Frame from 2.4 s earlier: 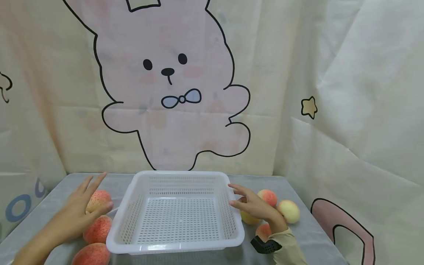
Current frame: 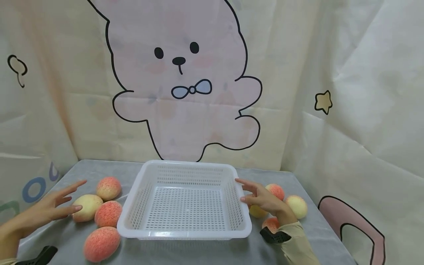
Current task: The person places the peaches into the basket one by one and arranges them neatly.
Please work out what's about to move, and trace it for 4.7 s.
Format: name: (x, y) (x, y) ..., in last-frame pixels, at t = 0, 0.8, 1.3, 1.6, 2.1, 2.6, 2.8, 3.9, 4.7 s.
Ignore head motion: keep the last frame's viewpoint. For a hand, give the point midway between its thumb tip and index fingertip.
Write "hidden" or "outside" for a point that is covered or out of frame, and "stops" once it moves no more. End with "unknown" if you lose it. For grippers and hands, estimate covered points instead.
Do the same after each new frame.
pale yellow peach: (87, 208) (88, 207) (87, 207) (82, 202) (83, 189) (97, 178) (105, 176) (128, 169) (149, 169)
left hand: (84, 192) (91, 201) (91, 202) (86, 197) (86, 184) (100, 175) (107, 173) (131, 168) (155, 168)

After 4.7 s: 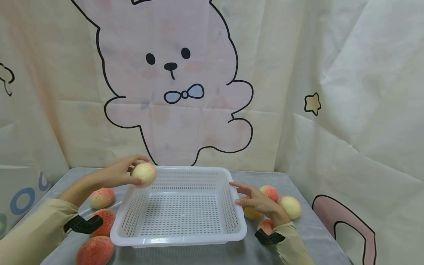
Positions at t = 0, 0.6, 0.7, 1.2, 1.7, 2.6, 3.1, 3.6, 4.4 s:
pale yellow peach: (143, 174) (157, 179) (158, 180) (161, 186) (158, 192) stops
left hand: (149, 173) (163, 178) (164, 180) (165, 188) (162, 195) (165, 183) (157, 176) (134, 175) (102, 177)

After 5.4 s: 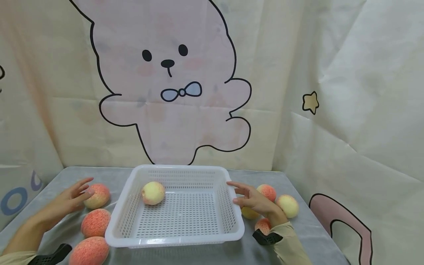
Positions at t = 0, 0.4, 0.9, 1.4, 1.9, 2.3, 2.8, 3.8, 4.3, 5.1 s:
pink and yellow peach: (97, 197) (96, 196) (89, 194) (84, 186) (87, 182) (89, 180) (98, 171) (132, 183) (136, 189) (142, 195)
left hand: (94, 186) (95, 189) (91, 188) (86, 180) (88, 177) (90, 177) (98, 169) (136, 181) (141, 186) (148, 194)

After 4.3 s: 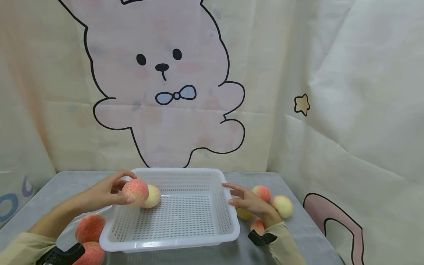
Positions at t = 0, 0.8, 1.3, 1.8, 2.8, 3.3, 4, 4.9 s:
pink and yellow peach: (135, 193) (141, 199) (141, 205) (142, 208) (141, 214) (140, 218) stops
left hand: (137, 189) (144, 197) (145, 202) (144, 207) (144, 216) (143, 219) (143, 217) (121, 191)

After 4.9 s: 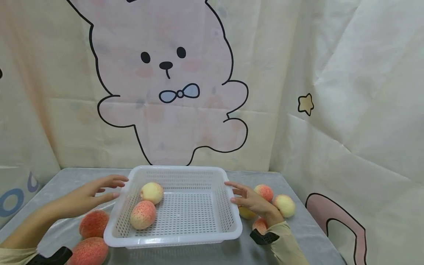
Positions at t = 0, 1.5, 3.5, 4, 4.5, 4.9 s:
red peach: (95, 225) (95, 225) hidden (90, 201) (115, 184) (137, 184)
left hand: (125, 188) (91, 200) unknown

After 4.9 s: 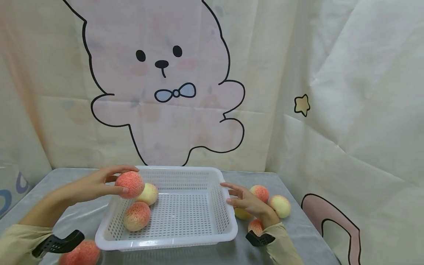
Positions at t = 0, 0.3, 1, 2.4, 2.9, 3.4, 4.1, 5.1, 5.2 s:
red peach: (130, 185) (143, 188) (156, 192) (162, 207) stops
left hand: (134, 182) (149, 186) (163, 191) (167, 207) (164, 203) (159, 188) (111, 183) (88, 246) (88, 248)

